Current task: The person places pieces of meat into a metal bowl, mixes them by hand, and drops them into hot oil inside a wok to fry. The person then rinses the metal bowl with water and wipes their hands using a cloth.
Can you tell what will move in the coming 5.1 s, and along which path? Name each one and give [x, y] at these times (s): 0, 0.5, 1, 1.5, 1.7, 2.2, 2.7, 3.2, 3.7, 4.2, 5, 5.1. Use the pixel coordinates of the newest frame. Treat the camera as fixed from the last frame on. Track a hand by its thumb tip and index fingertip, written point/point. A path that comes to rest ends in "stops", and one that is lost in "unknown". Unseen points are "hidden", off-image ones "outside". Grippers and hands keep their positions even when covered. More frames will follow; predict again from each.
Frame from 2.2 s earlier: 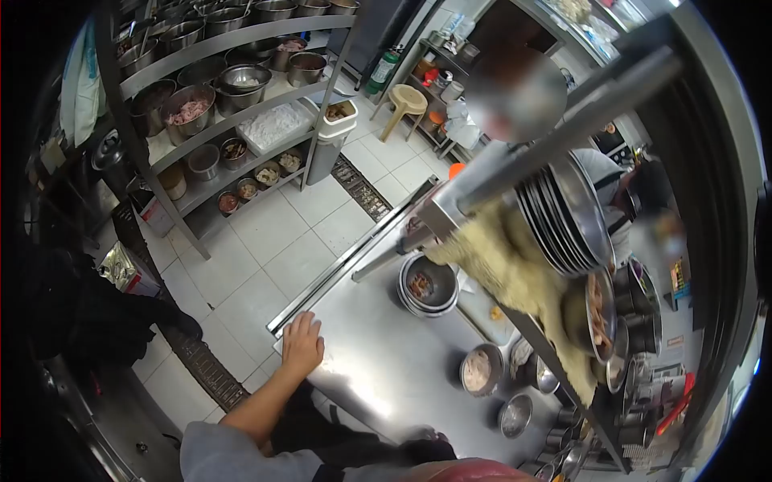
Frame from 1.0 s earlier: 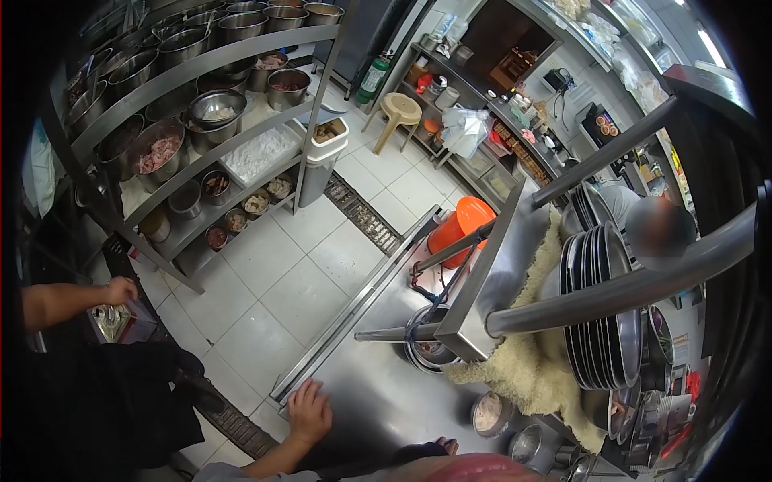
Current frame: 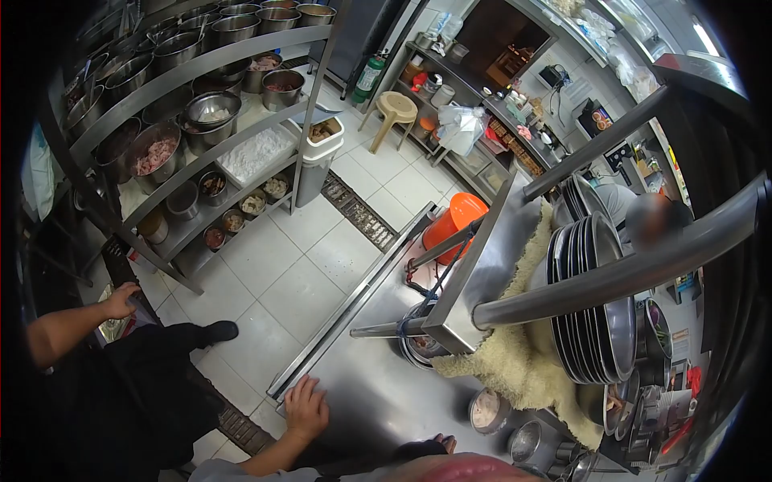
right hand: [436, 447]/[437, 440] [437, 447]/[437, 438] [434, 450]/[439, 438] [436, 450]/[441, 439] [439, 448]/[440, 437] [426, 451]/[439, 436] [416, 464]/[445, 434] [468, 449]/[487, 439] [469, 454]/[498, 441] [425, 479]/[444, 466] stops

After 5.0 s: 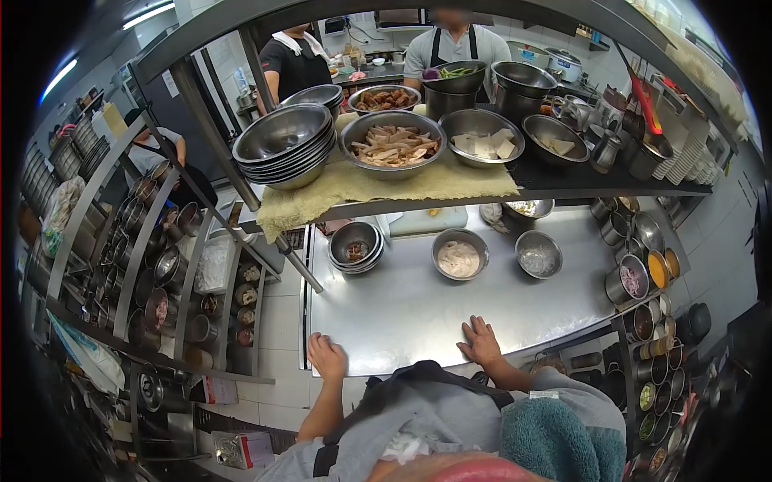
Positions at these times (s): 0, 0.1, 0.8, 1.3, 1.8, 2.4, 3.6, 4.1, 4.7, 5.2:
left hand: [331, 345]/[327, 339] [331, 345]/[327, 339] [331, 345]/[327, 339] [331, 345]/[326, 338] [331, 345]/[327, 338] [333, 345]/[328, 338] [506, 355]/[516, 346] [507, 360]/[520, 347] [638, 451]/[644, 450] [630, 477]/[627, 477]

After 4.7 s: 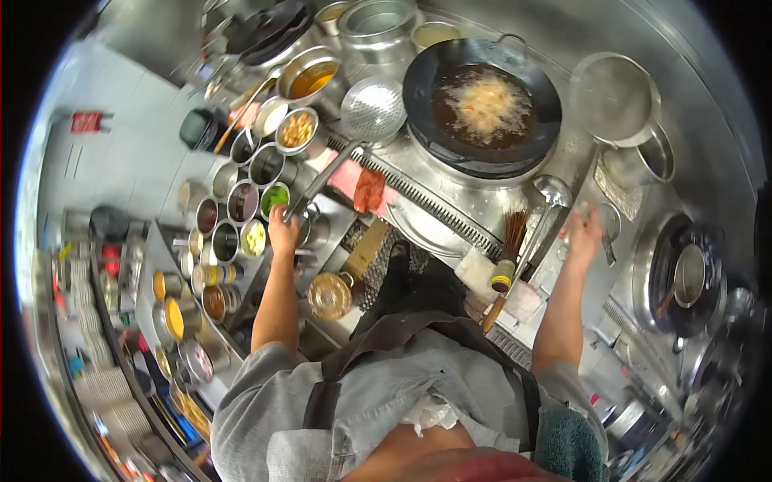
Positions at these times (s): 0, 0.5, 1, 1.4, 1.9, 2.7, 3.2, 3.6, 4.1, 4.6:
wire mesh strainer with long wire handle: [614, 100] [465, 88] [436, 73] [430, 64] [414, 53] [414, 64] [520, 59] [482, 102] [545, 58] [644, 108]
perforated steel skimmer with dark handle: [373, 112] [374, 115] [372, 106] [384, 88] [374, 119] [362, 114] [372, 120] stops
batch of fried meat pieces: [485, 104] [461, 101] [438, 88] [431, 83] [372, 121] [364, 118] [375, 121] stops
left hand: [293, 220]/[287, 210] [327, 183]/[330, 182] [314, 184]/[317, 177] [327, 164]/[329, 159] [310, 194]/[314, 189] [301, 190]/[306, 184] [309, 190]/[314, 186] [319, 177]/[320, 176] [288, 173]/[286, 162] [431, 245]/[447, 232]
right hand: [577, 207]/[586, 200] [471, 186]/[473, 182] [440, 180]/[448, 170] [436, 176]/[447, 161] [441, 194]/[450, 173] [424, 195]/[432, 179] [500, 191]/[513, 175] [471, 177]/[471, 178] [521, 150]/[526, 143] [608, 195]/[613, 187]

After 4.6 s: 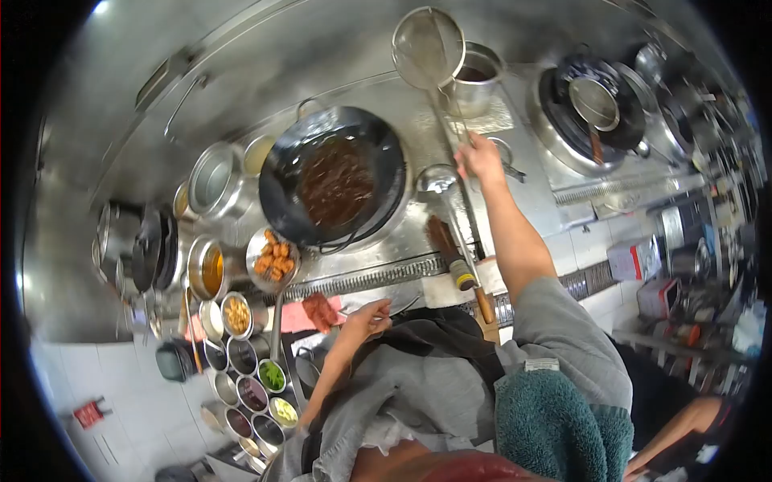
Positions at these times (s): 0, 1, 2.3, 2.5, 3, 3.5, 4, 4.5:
wire mesh strainer with long wire handle: [428, 49] [469, 58] stops
left hand: [382, 319]/[383, 300] [518, 368]/[535, 362] [527, 391]/[530, 383] [502, 395]/[506, 390] [470, 362]/[473, 354] [498, 375]/[500, 369] [491, 369]/[492, 361] [501, 401]/[502, 394]
right hand: [463, 147]/[462, 135] [472, 445]/[470, 448] [511, 478]/[524, 481] [511, 480]/outside outside [513, 481]/outside outside outside

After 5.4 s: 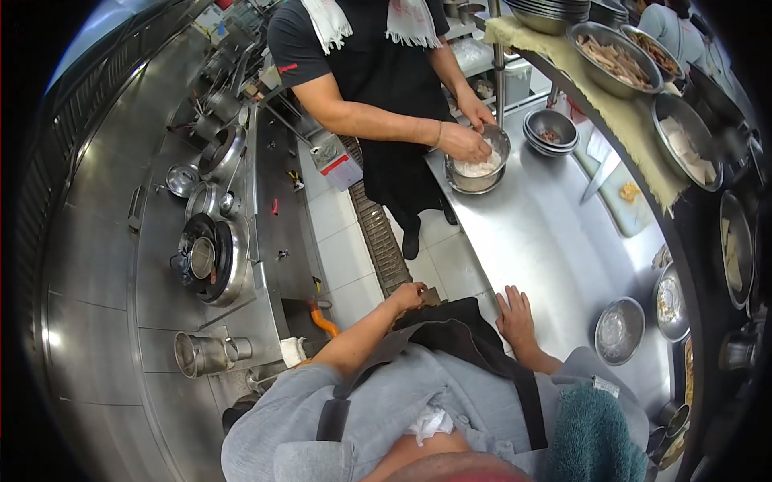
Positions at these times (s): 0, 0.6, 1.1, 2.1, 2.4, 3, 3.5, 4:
empty metal bowl with white residue: [619, 331] [619, 331] [619, 331] [451, 260] [387, 236] [334, 189] [307, 155] [314, 120]
left hand: [421, 299]/[422, 291] [367, 353]/[366, 353] [374, 334]/[375, 335] [353, 306]/[356, 307] [323, 275]/[326, 274] [312, 217]/[315, 216] [298, 139]/[302, 138] [322, 76]/[326, 72]
right hand: [504, 316]/[501, 295] [502, 316]/[500, 295] [503, 316]/[500, 294] [480, 275]/[484, 281] [412, 242]/[415, 247] [355, 187]/[358, 191] [322, 154]/[326, 157] [326, 118]/[331, 122]

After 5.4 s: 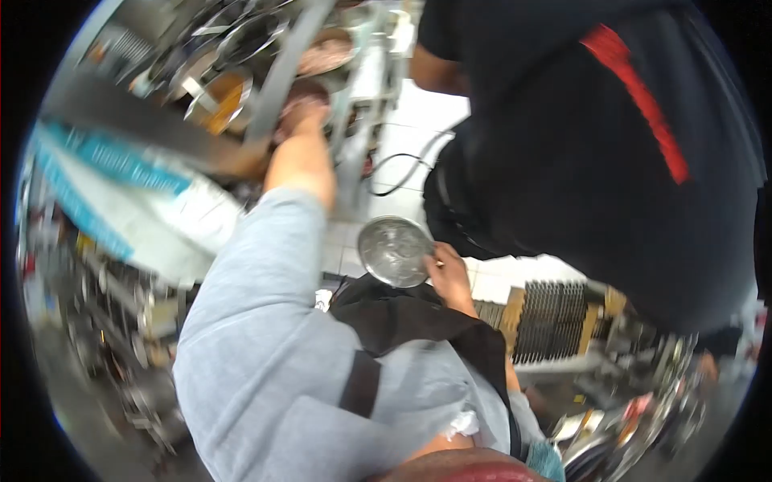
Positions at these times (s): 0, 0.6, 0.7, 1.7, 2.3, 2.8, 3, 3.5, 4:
empty metal bowl with white residue: [396, 252] [403, 251] [402, 251] [407, 264] [410, 269] [406, 266] [404, 265] [406, 269] [409, 273]
left hand: [320, 105]/[304, 102] [298, 118]/[287, 117] [315, 131]/[313, 132] [298, 121]/[288, 126] [301, 88]/[304, 95] [317, 105]/[314, 107] [325, 107]/[320, 108] [323, 102]/[315, 100] [326, 110]/[325, 118]
right hand: [429, 259]/[431, 253] [436, 252]/[442, 253] [435, 251]/[443, 254] [439, 265]/[446, 265] [443, 269]/[448, 268] [440, 268]/[441, 263] [436, 265]/[440, 265] [436, 271]/[444, 275] [441, 278]/[449, 284]

